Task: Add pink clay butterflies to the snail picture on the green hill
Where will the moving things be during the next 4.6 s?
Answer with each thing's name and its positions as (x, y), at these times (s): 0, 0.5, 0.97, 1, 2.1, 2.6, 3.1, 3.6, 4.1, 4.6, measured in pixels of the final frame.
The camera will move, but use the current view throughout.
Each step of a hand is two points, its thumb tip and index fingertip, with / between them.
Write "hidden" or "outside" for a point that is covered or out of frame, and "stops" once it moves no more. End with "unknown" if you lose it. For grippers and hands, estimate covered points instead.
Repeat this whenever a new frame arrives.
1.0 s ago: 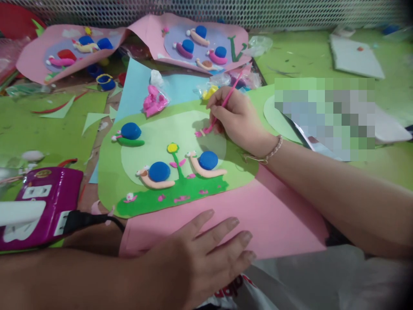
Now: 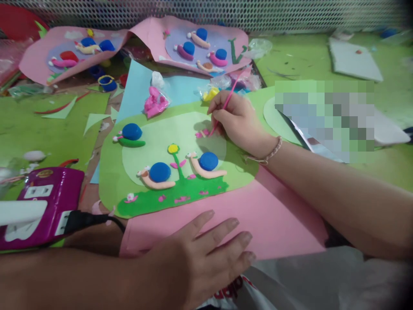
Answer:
pink clay sculpting tool: (225, 103) (225, 104) (223, 105) (223, 105) (214, 129) (214, 129) (222, 108) (220, 113) (220, 117) (221, 112)
right hand: (219, 118)/(213, 114) (217, 116)/(213, 113) (202, 116)/(206, 114) (202, 116)/(206, 115) (206, 134)/(196, 141) (206, 132)/(196, 137) (208, 105)/(202, 122) (201, 113)/(200, 126) (205, 116)/(199, 133) (208, 108)/(204, 124)

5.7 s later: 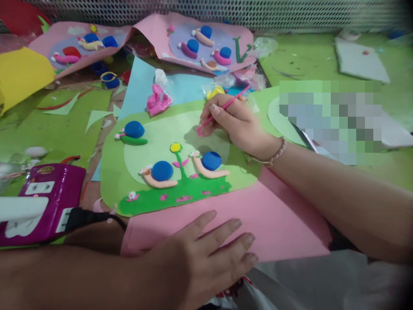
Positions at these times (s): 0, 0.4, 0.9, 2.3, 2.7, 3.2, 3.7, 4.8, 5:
pink clay sculpting tool: (224, 108) (224, 107) (224, 106) (224, 103) (223, 105) (224, 104) (224, 104) (224, 102) (221, 128)
right hand: (208, 104)/(207, 122) (207, 103)/(209, 121) (205, 99)/(209, 120) (201, 101)/(212, 121) (201, 103)/(211, 122) (204, 102)/(212, 121) (204, 101)/(212, 122) (209, 100)/(206, 116) (206, 129)/(201, 135)

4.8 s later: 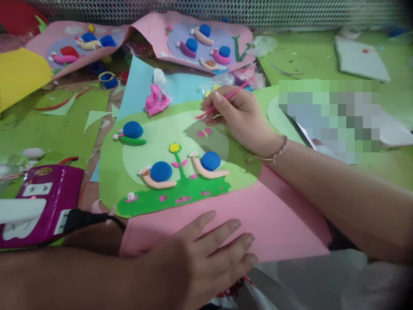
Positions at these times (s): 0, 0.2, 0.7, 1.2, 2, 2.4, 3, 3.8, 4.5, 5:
pink clay sculpting tool: (222, 102) (219, 127) (220, 128) (231, 116) (218, 105) stops
right hand: (207, 99)/(204, 116) (205, 129)/(200, 135) (210, 130)/(204, 138) (222, 109)/(204, 118) (200, 119)/(203, 120) (198, 118)/(204, 118) (197, 119)/(204, 119) (197, 116)/(205, 117) stops

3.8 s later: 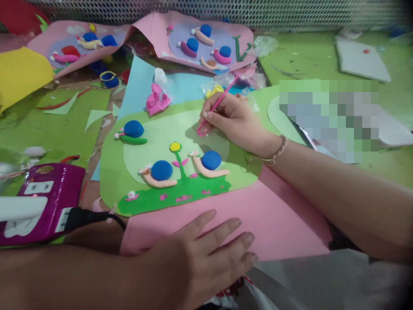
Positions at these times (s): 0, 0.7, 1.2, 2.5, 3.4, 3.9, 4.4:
right hand: (198, 115)/(206, 116) (199, 114)/(207, 115) (201, 116)/(207, 115) (215, 95)/(207, 122) (203, 104)/(205, 127) (206, 94)/(207, 122) (206, 96)/(208, 124)

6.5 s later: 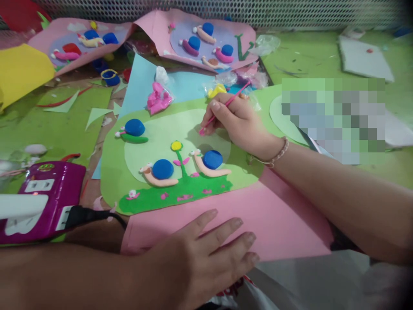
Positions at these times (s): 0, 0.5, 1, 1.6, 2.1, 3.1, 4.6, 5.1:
pink clay sculpting tool: (225, 106) (224, 106) (225, 106) (224, 107) (224, 105) (223, 106) hidden (223, 125)

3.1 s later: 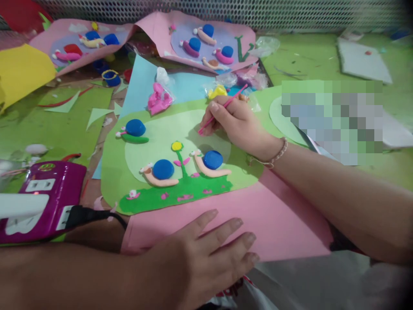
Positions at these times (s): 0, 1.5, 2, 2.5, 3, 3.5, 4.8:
pink clay sculpting tool: (224, 107) hidden (224, 125) (225, 126) (225, 96) (219, 103) (221, 104)

